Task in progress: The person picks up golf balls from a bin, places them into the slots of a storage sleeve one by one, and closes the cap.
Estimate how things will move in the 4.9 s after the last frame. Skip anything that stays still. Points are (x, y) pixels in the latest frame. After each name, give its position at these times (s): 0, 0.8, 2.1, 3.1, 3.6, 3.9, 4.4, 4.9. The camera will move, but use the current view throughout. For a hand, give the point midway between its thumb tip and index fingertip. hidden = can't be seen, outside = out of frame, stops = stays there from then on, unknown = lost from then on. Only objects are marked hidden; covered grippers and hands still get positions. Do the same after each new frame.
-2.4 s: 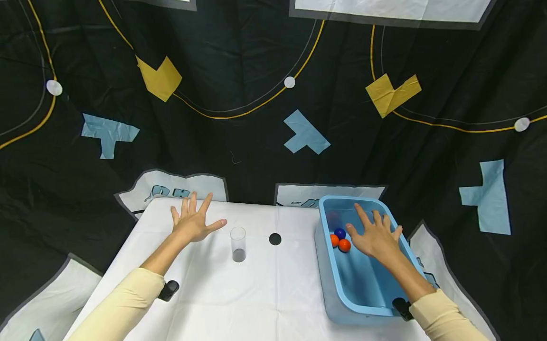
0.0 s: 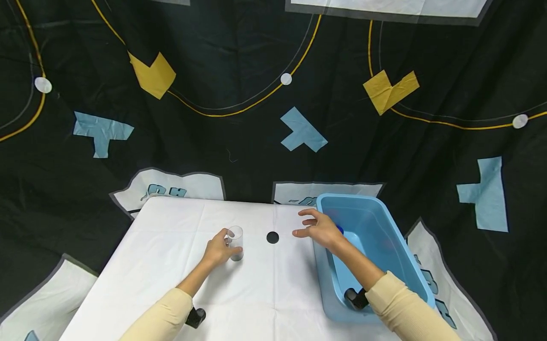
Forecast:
clear plastic golf ball sleeve: (236, 243) (232, 228) (244, 230) (242, 230) (241, 231) (239, 231) stops
left hand: (238, 243) (233, 226) (248, 230) (245, 230) (245, 231) (243, 230) stops
right hand: (297, 224) (303, 216) (345, 206) (349, 233) (350, 237) (348, 240) stops

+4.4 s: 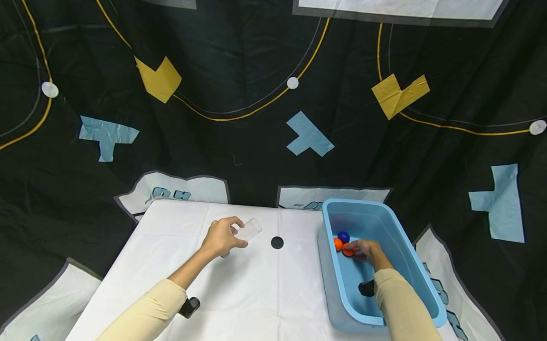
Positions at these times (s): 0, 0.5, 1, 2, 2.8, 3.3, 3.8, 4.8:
clear plastic golf ball sleeve: (243, 236) (241, 237) (240, 236) (246, 235) (259, 235) (264, 236) stops
orange golf ball: (349, 250) (348, 250) (350, 251) (355, 228) (315, 210) (290, 220) (284, 223) (264, 235)
left hand: (246, 236) (244, 236) (243, 235) (250, 235) (264, 235) (269, 236) stops
right hand: (352, 248) (352, 248) (353, 249) (358, 223) (317, 204) (291, 216) (284, 219) (283, 221)

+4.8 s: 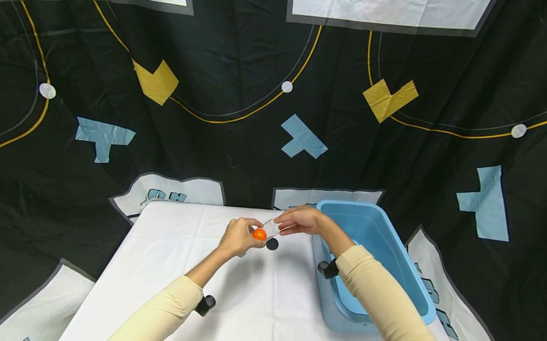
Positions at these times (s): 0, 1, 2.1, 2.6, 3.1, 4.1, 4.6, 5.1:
orange golf ball: (259, 235) hidden (240, 253) stops
orange golf ball: (331, 245) (331, 245) (331, 245) (331, 245) (331, 245) (339, 243) (345, 230) (336, 214)
right hand: (277, 221) (337, 216) (340, 246) (334, 245) (334, 245) (342, 242) (349, 227) (340, 209)

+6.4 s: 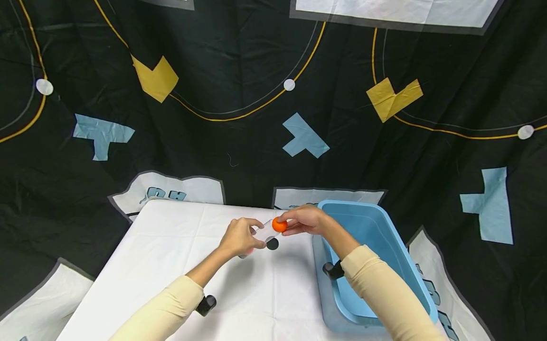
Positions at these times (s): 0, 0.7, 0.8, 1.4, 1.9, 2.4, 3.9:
orange golf ball: (279, 224) (278, 226) (275, 226) (255, 239) (253, 241) (252, 240) (249, 241)
left hand: (266, 237) (267, 237) (267, 238) (262, 239) (260, 240) (259, 239) (255, 241)
right hand: (279, 220) (277, 221) (278, 221) (317, 206) (342, 220) (347, 234) (342, 240)

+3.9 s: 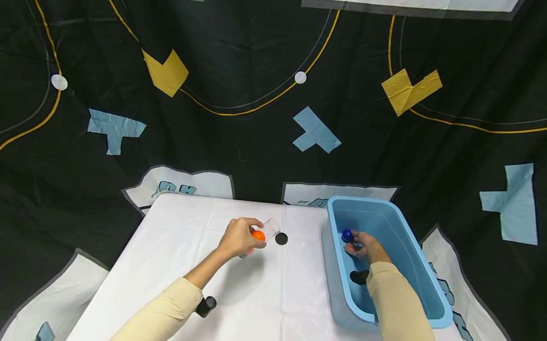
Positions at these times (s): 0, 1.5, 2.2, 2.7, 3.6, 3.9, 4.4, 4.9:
blue golf ball: (348, 236) (351, 235) (356, 225) (338, 208) (294, 224) (291, 226) (289, 226) (278, 230)
left hand: (265, 236) (265, 238) (268, 238) (272, 238) stops
right hand: (353, 238) (355, 232) (359, 221) (339, 206) (294, 220) (291, 221) (291, 221) (295, 219)

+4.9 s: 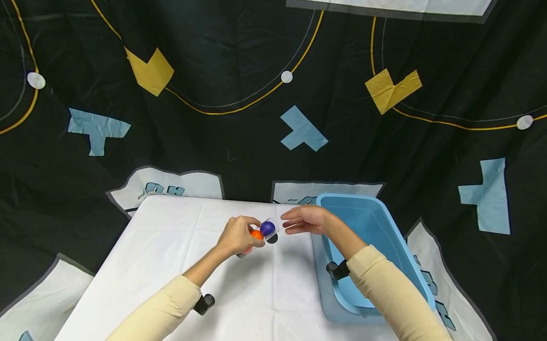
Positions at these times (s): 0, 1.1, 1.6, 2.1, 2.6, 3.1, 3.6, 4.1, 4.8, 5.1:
clear plastic golf ball sleeve: (258, 237) (237, 240) (236, 240) (237, 240) (238, 240) (239, 239) (241, 240) (242, 238) (246, 242) (248, 241)
orange golf ball: (246, 251) (227, 254) (227, 254) (227, 254) (229, 253) (229, 253) (231, 253) (232, 251) (236, 255) (237, 254)
orange golf ball: (256, 237) (236, 240) (235, 240) (236, 240) (237, 240) (238, 239) (240, 240) (241, 238) (246, 241) (247, 240)
blue golf ball: (268, 228) (246, 230) (245, 230) (246, 230) (247, 231) (248, 230) (249, 230) (251, 229) (256, 233) (257, 232)
round black cap: (273, 238) (273, 238) (273, 238) (273, 238) (271, 237) (272, 237) (274, 220) (274, 219) (273, 228) (275, 228)
left hand: (265, 236) (243, 238) (243, 237) (244, 238) (245, 238) (245, 238) (248, 238) (249, 236) (253, 240) (255, 241)
right hand: (284, 217) (275, 211) (276, 228) (276, 237) (273, 238) (273, 239) (274, 222) (276, 221) (276, 231) (277, 231)

